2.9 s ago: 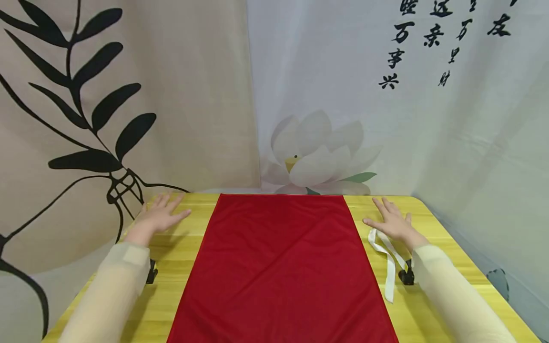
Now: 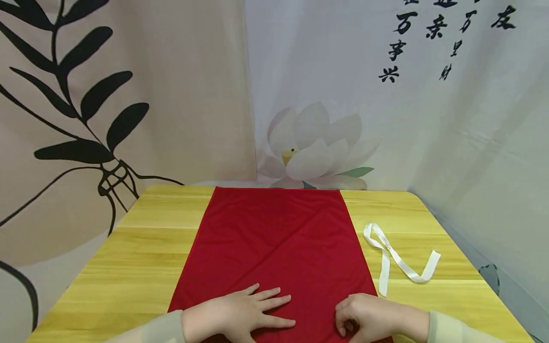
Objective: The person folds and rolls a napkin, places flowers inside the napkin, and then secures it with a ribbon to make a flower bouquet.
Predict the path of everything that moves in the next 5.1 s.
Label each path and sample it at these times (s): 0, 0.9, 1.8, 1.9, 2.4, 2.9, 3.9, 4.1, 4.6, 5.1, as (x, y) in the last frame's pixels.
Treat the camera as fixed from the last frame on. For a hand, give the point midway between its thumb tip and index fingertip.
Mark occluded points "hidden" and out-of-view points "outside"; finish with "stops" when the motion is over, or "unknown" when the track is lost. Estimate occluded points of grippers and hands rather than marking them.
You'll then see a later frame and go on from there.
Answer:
right hand: (339, 339) (343, 325) (346, 315) (347, 316) (356, 319) (362, 308) (353, 286) (350, 281) (342, 268) (330, 248)

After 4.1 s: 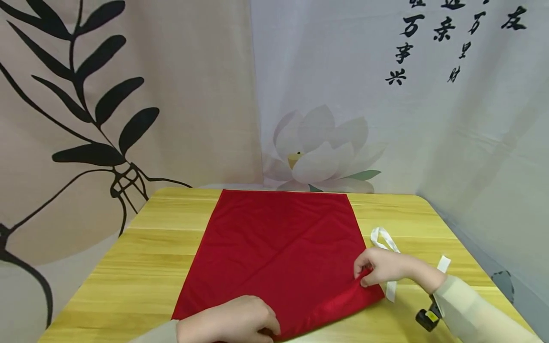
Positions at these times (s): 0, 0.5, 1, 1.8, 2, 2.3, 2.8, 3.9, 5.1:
red cloth napkin: (282, 255) (282, 258) (283, 257) (281, 255) (280, 255) (278, 252) (275, 251) (263, 247) (254, 243)
left hand: (269, 340) (263, 339) (262, 329) (256, 313) (252, 308) (246, 298) (238, 283) (229, 268) (220, 256)
right hand: (356, 284) (348, 271) (336, 250) (317, 227) (313, 223) (308, 216) (297, 205) (280, 192) (264, 184)

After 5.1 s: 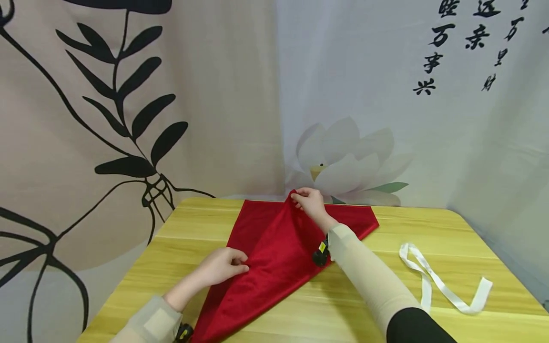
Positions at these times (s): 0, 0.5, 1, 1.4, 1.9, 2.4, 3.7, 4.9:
red cloth napkin: (277, 254) (272, 253) (268, 251) (266, 250) (265, 250) (263, 249) stops
left hand: (243, 267) (238, 264) (232, 262) (228, 261) (225, 259) (224, 260) (221, 259) (223, 256)
right hand: (287, 194) (280, 190) (273, 189) (269, 189) (265, 192) (259, 193) (253, 201) (252, 203)

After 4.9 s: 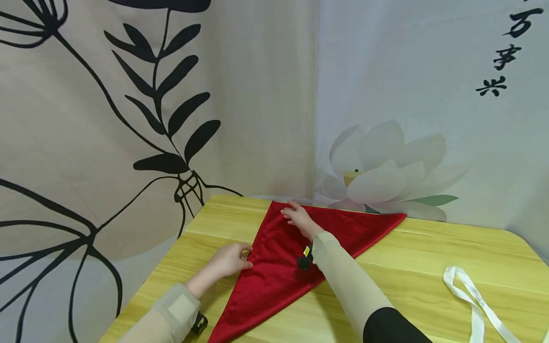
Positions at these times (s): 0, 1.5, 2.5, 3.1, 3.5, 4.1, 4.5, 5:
left hand: (248, 258) (248, 255) (241, 320) (232, 318) (230, 313) (230, 313) (232, 312) (229, 305)
right hand: (280, 205) (296, 269) (273, 304) (247, 331) (233, 339) (234, 337) (236, 332) (239, 325)

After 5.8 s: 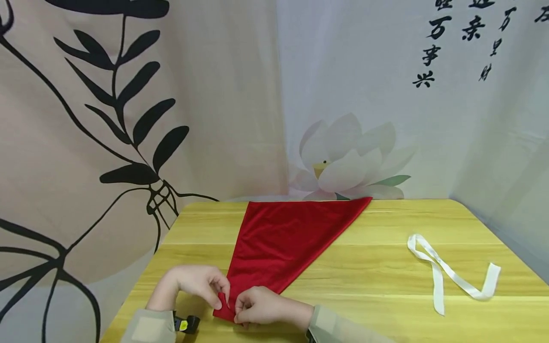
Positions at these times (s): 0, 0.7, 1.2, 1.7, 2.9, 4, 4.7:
left hand: (216, 306) (235, 301) (233, 301) (226, 297) (226, 303) (226, 301) (235, 289)
right hand: (233, 320) (238, 297) (244, 293) (248, 299) (253, 306) (253, 308) (248, 312)

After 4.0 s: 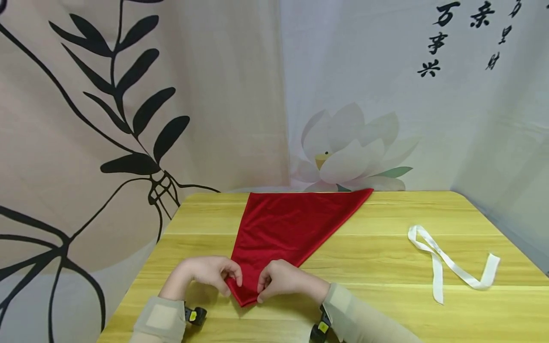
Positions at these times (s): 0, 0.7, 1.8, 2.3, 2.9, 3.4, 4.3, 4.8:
left hand: (228, 290) (237, 278) (254, 263) (255, 263) (258, 259) (254, 253) (246, 255) (256, 264)
right hand: (254, 297) (250, 301) (258, 281) (260, 270) (270, 268) (272, 271) (274, 272) (275, 275)

